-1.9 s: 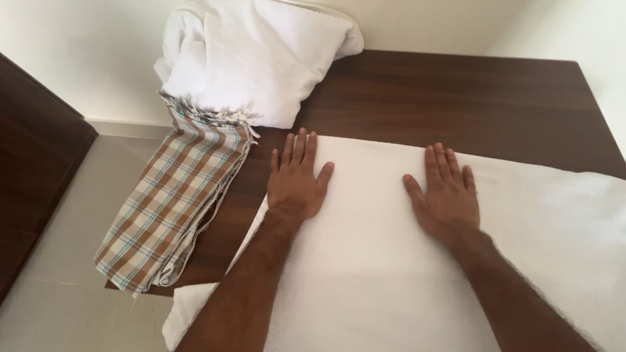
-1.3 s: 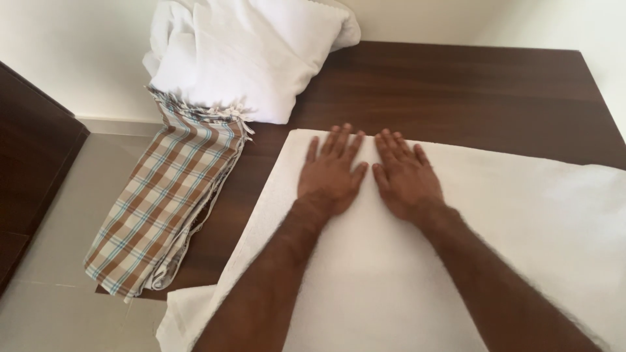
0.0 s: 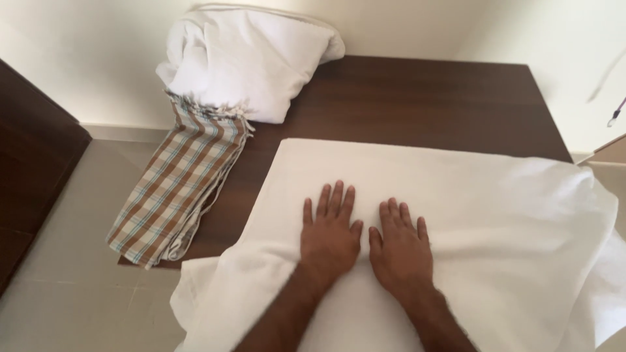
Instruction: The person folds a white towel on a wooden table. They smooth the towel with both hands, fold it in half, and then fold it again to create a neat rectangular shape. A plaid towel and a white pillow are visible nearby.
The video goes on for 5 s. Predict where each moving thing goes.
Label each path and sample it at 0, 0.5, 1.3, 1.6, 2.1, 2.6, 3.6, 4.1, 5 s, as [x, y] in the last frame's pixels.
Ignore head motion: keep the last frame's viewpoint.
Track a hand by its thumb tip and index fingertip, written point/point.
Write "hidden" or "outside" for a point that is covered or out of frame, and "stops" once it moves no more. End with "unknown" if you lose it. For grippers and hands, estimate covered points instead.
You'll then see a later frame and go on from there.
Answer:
large white towel: [406, 254] [406, 254] [406, 254] [406, 254] [406, 254] [406, 254] [406, 254] [406, 254] [407, 212]
left hand: [360, 222]/[348, 188] [345, 193]/[338, 160] [335, 229]/[318, 197] [337, 231]/[314, 200] [333, 269]/[304, 234] [307, 273]/[272, 243] [288, 246]/[263, 218] [330, 154]/[298, 131] [322, 128]/[319, 130]
right hand: [374, 230]/[388, 202] [376, 204]/[395, 172] [415, 242]/[444, 217] [430, 258]/[471, 237] [430, 295]/[459, 266] [439, 300]/[473, 279] [427, 272]/[463, 245] [376, 177]/[394, 150] [380, 136]/[383, 116]

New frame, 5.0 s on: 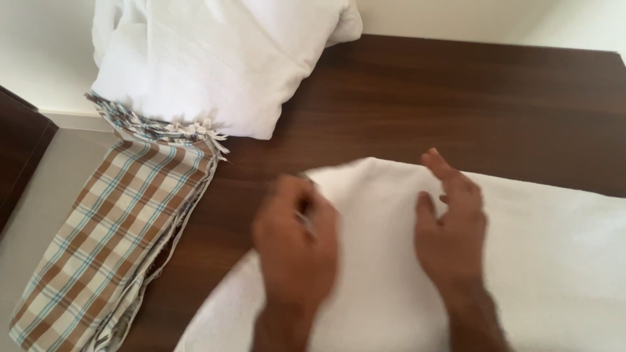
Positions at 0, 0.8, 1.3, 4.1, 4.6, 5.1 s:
large white towel: [440, 279] [486, 294] [502, 295] [504, 285] [500, 210] [428, 166]
left hand: [326, 199]/[321, 201] [340, 308]/[332, 275] [383, 246]/[368, 217] [397, 238]/[403, 200] [392, 274]/[356, 212] [215, 187]/[193, 171]
right hand: [420, 196]/[426, 162] [411, 214]/[416, 200] [402, 209]/[393, 199] [554, 190]/[550, 182] unknown

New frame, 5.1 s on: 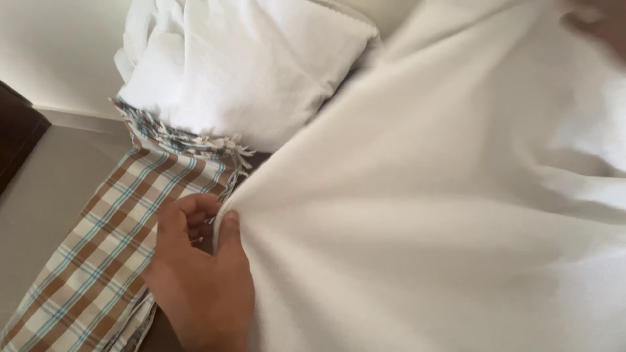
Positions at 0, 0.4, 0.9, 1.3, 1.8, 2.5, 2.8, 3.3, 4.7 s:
large white towel: [450, 205] [452, 253] [524, 326] [524, 326] [503, 311] [471, 238] [483, 222] [466, 217] [494, 265]
left hand: [240, 220]/[217, 202] [400, 279]/[365, 219] [385, 320]/[361, 264] [349, 348]/[309, 280] [377, 308]/[344, 256] [406, 279]/[375, 222] [408, 278]/[380, 226] [399, 276]/[361, 219] [384, 268]/[342, 212]
right hand: [573, 29]/outside [477, 231]/[497, 176] outside outside outside outside outside [443, 110]/[438, 102] [540, 216]/[577, 189]

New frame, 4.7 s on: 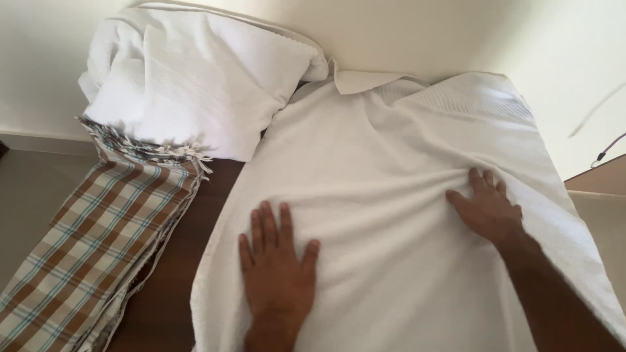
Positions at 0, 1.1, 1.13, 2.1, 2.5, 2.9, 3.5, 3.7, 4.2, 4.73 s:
large white towel: [401, 230] [395, 235] [395, 235] [395, 235] [395, 235] [395, 235] [395, 235] [395, 235] [430, 308] [417, 304]
left hand: [318, 242]/[282, 202] [337, 155]/[329, 125] [333, 152]/[325, 121] [273, 253]/[242, 217] [311, 292]/[282, 253] [295, 303]/[265, 256] [244, 278]/[206, 242] [228, 277]/[195, 243] [220, 326]/[187, 285] outside/[142, 346]
right hand: [450, 192]/[478, 168] [361, 260]/[380, 226] [362, 259]/[380, 226] [427, 284]/[461, 257] [408, 307]/[453, 279] [374, 323]/[410, 278] [437, 303]/[476, 270] [444, 302]/[483, 271] stops

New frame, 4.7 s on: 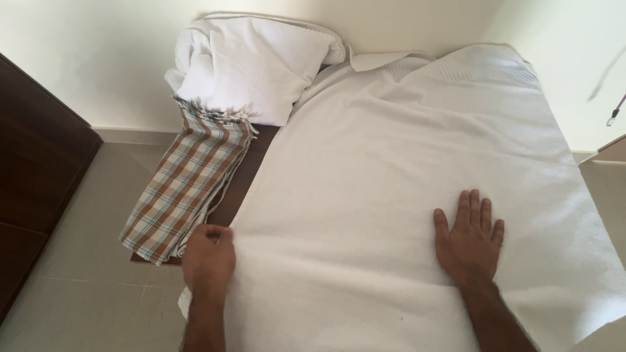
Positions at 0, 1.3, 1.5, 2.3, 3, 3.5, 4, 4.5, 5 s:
left hand: [233, 234]/[227, 234] [316, 193]/[294, 166] [300, 190]/[276, 165] [377, 197]/[374, 168] [333, 192]/[310, 168] [304, 182]/[281, 161] [300, 182]/[278, 160] [317, 185]/[304, 162] [351, 174]/[350, 149]
right hand: [439, 215]/[469, 194] [440, 216]/[470, 196] [439, 218]/[471, 196] [388, 212]/[393, 181] [418, 201]/[442, 179] [425, 203]/[452, 183] [438, 205]/[474, 190] [389, 216]/[397, 188] [364, 172]/[368, 145]

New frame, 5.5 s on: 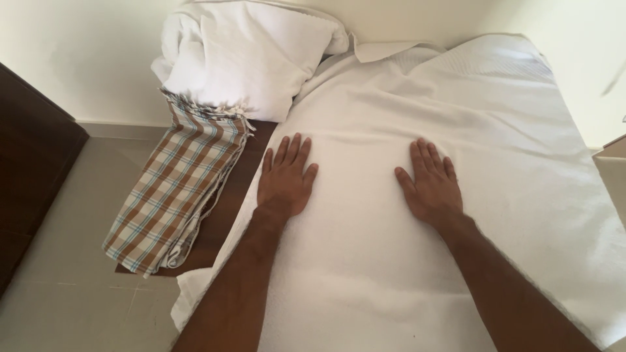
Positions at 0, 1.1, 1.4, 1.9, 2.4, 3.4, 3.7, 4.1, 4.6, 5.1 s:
left hand: [316, 167]/[308, 139] [329, 197]/[317, 162] [356, 216]/[352, 182] [307, 204]/[290, 171] [338, 232]/[316, 193] [285, 213]/[257, 190] [319, 257]/[303, 223] [303, 266]/[271, 226] [282, 249]/[245, 221] [285, 248]/[245, 221]
right hand: [399, 172]/[415, 144] [420, 194]/[442, 166] [375, 214]/[388, 181] [427, 216]/[454, 189] [367, 248]/[383, 206] [412, 252]/[456, 226] [403, 283]/[446, 248] [405, 292]/[449, 251] [428, 289]/[469, 257] [428, 287]/[468, 252]

